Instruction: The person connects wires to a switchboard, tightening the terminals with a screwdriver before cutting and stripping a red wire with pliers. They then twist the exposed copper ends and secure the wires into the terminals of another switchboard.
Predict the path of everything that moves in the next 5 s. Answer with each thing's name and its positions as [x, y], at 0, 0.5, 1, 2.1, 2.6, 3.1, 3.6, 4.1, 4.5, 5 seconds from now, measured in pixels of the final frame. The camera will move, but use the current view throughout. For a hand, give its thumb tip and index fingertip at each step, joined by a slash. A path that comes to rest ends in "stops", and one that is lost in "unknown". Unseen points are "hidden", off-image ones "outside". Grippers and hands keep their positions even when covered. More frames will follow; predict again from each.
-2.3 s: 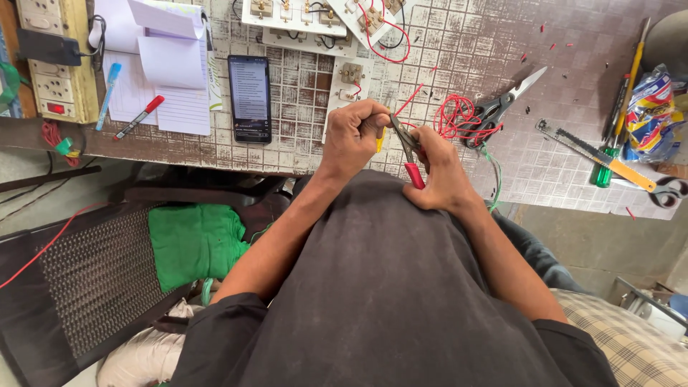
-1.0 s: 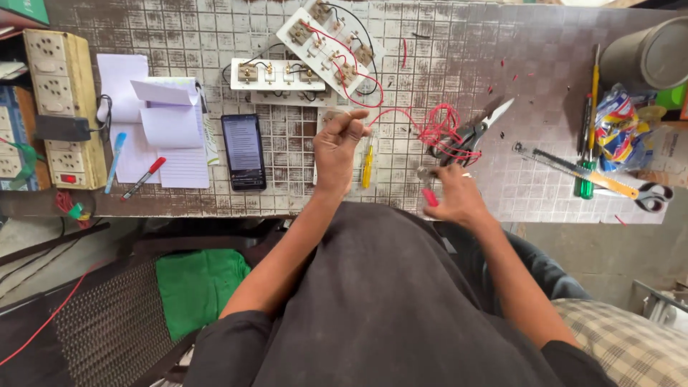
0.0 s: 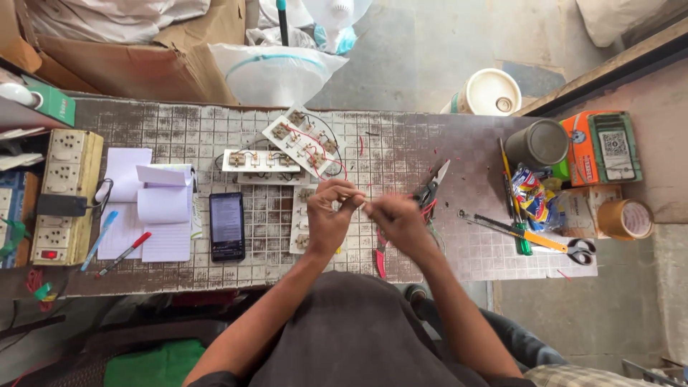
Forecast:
tangled red wire: [424, 206] [419, 199] [414, 201] [407, 196] [413, 213] [423, 212] [423, 214] [417, 199] [398, 205] [393, 205]
left hand: [364, 198]/[363, 195] [366, 204]/[365, 200] [357, 192]/[362, 199] [348, 194]/[356, 207] [350, 197]/[360, 205] [358, 199]/[364, 209] [362, 202]/[372, 222] [376, 203]/[371, 192] [347, 193]/[353, 196] [332, 201]/[332, 183]
right hand: [364, 209]/[367, 207] [387, 198]/[378, 220] [374, 198]/[374, 215] [392, 190]/[385, 208] [365, 215]/[361, 213] [377, 207]/[378, 198] [376, 227]/[370, 233] [378, 218]/[386, 211] [372, 215]/[373, 214] [352, 216]/[351, 214]

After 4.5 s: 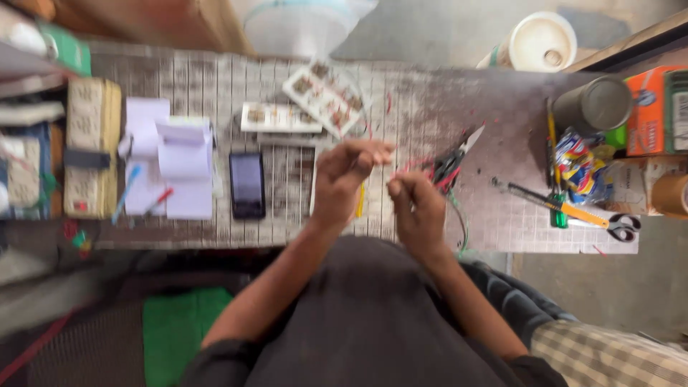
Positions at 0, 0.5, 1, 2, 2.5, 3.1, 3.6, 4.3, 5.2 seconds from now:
tangled red wire: [424, 174] [418, 174] [406, 181] [414, 171] [406, 181] [411, 176] [410, 175] [410, 179] [421, 187]
white switchboard with short red jumper wires: [319, 181] [319, 181] [319, 181] [319, 181] [319, 181] [319, 181] [319, 181] [319, 181] [336, 185]
left hand: [369, 158]/[375, 162] [353, 166]/[353, 146] [334, 163]/[345, 179] [339, 157]/[353, 134] [331, 165]/[342, 170] [330, 158]/[339, 160] [330, 160]/[337, 151] [326, 165]/[336, 153] [352, 196]/[327, 183]
right hand: [394, 184]/[395, 183] [373, 183]/[372, 181] [375, 192]/[373, 207] [371, 181]/[373, 185] [360, 190]/[358, 200] [352, 185]/[354, 186] [352, 182]/[354, 181] [353, 187]/[355, 188] [380, 192]/[388, 184]

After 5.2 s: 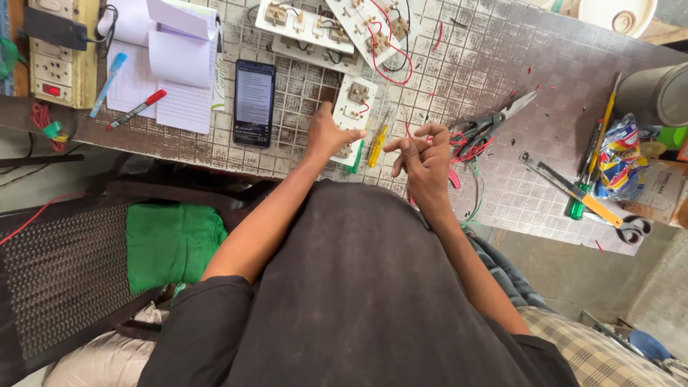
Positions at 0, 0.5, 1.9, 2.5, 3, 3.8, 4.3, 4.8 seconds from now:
tangled red wire: [455, 144] [435, 133] [420, 133] [420, 131] [427, 130] stops
white switchboard with short red jumper wires: [350, 118] [346, 129] [332, 145] stops
left hand: [364, 133]/[338, 112] [356, 149]/[361, 110] [345, 126]/[355, 116] [346, 128]/[354, 118] [348, 129]/[357, 119] [347, 129]/[355, 118] [346, 128]/[353, 116] [346, 128]/[350, 115]
right hand: [406, 140]/[416, 132] [369, 149]/[370, 138] [357, 156]/[363, 152] [358, 157]/[361, 152] [361, 136]/[366, 133] stops

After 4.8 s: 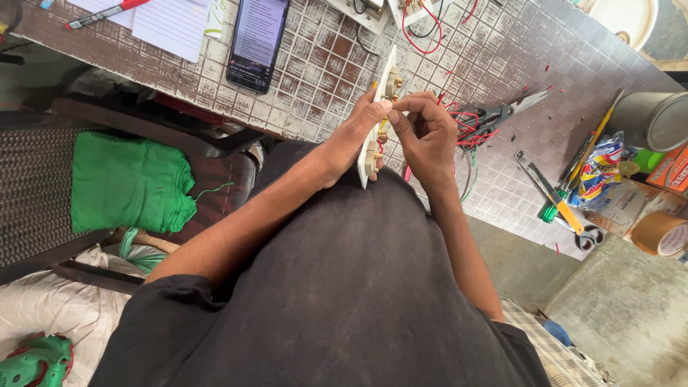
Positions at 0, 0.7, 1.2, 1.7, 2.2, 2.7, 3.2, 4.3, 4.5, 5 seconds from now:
white switchboard with short red jumper wires: [378, 117] [377, 116] [377, 114] [357, 63] [360, 53] [367, 62] [367, 62] [371, 69] [372, 69] [371, 62]
left hand: [383, 101]/[379, 87] [379, 100]/[379, 86] [379, 100]/[380, 87] [355, 93]/[373, 40] [371, 99]/[358, 40] [389, 114]/[363, 46] [391, 114]/[367, 52] [395, 116]/[374, 60] [398, 118]/[376, 61] [405, 113]/[380, 58]
right hand: [388, 112]/[393, 108] [385, 136]/[391, 132] [390, 109]/[394, 107] [441, 140]/[418, 128] [432, 138]/[443, 129] [426, 138]/[434, 129] [425, 138]/[432, 131] [424, 138]/[431, 131] [419, 135]/[426, 131] [411, 132]/[413, 120]

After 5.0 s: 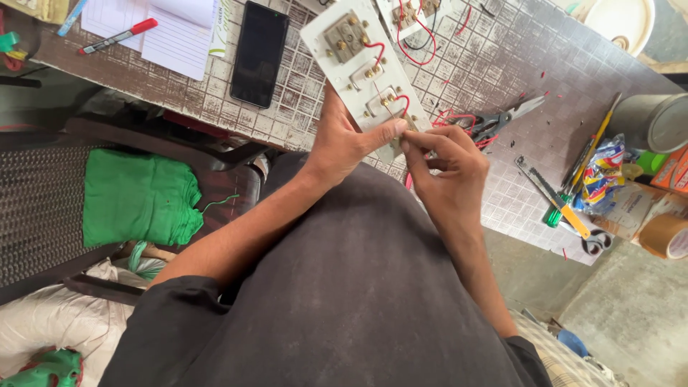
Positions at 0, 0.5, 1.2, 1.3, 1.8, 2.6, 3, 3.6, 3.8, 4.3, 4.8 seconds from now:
tangled red wire: [456, 125] [474, 137] [469, 133] [469, 133] [473, 132] [449, 126] stops
white switchboard with short red jumper wires: [364, 75] [372, 77] [371, 80] [371, 80] [380, 81] [322, 55] [336, 77] [331, 78] [332, 78] [333, 80] [336, 83]
yellow tester screwdriver: hidden hidden hidden hidden hidden [388, 122] [395, 162] [366, 100] [366, 100] [363, 98] [398, 102]
left hand: [399, 122]/[373, 71] [395, 125]/[367, 72] [395, 133]/[359, 73] [394, 133]/[361, 73] [394, 131]/[366, 71] [330, 62]/[322, 37] [341, 83]/[331, 56] [337, 83]/[324, 62] [337, 82]/[325, 64] [338, 86]/[326, 68] [338, 88]/[327, 75]
right hand: [405, 140]/[406, 128] [384, 101]/[390, 96] [381, 94]/[388, 94] [380, 93]/[387, 93] [386, 95]/[393, 93] [380, 125]/[403, 116] [399, 166]/[401, 160] [364, 106]/[366, 96] [363, 103]/[365, 94] [363, 99]/[367, 102] [386, 91]/[398, 92]

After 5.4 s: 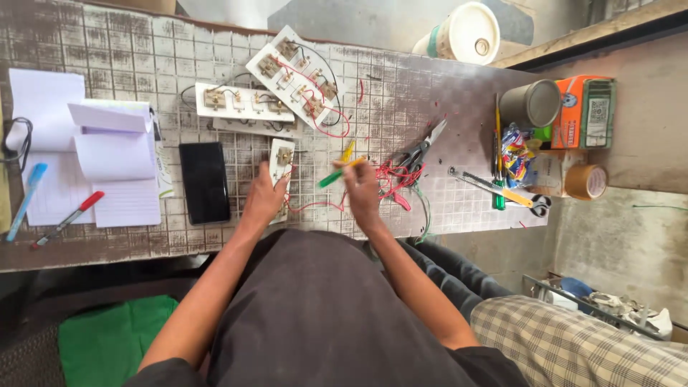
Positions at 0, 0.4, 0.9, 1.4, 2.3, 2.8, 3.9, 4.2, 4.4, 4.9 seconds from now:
green-handled screwdriver with yellow shaft: [341, 172] [334, 190] [329, 191] [334, 188] [332, 189] [331, 190] [332, 186] [329, 188] [334, 185] [332, 183]
right hand: [347, 168]/[347, 165] [339, 201]/[339, 186] [332, 199]/[336, 188] [335, 190]/[342, 191] [333, 196]/[340, 187] [333, 197]/[337, 187] [332, 184]/[345, 186] [328, 197]/[334, 185] [333, 184]/[346, 194] [331, 185]/[346, 187]

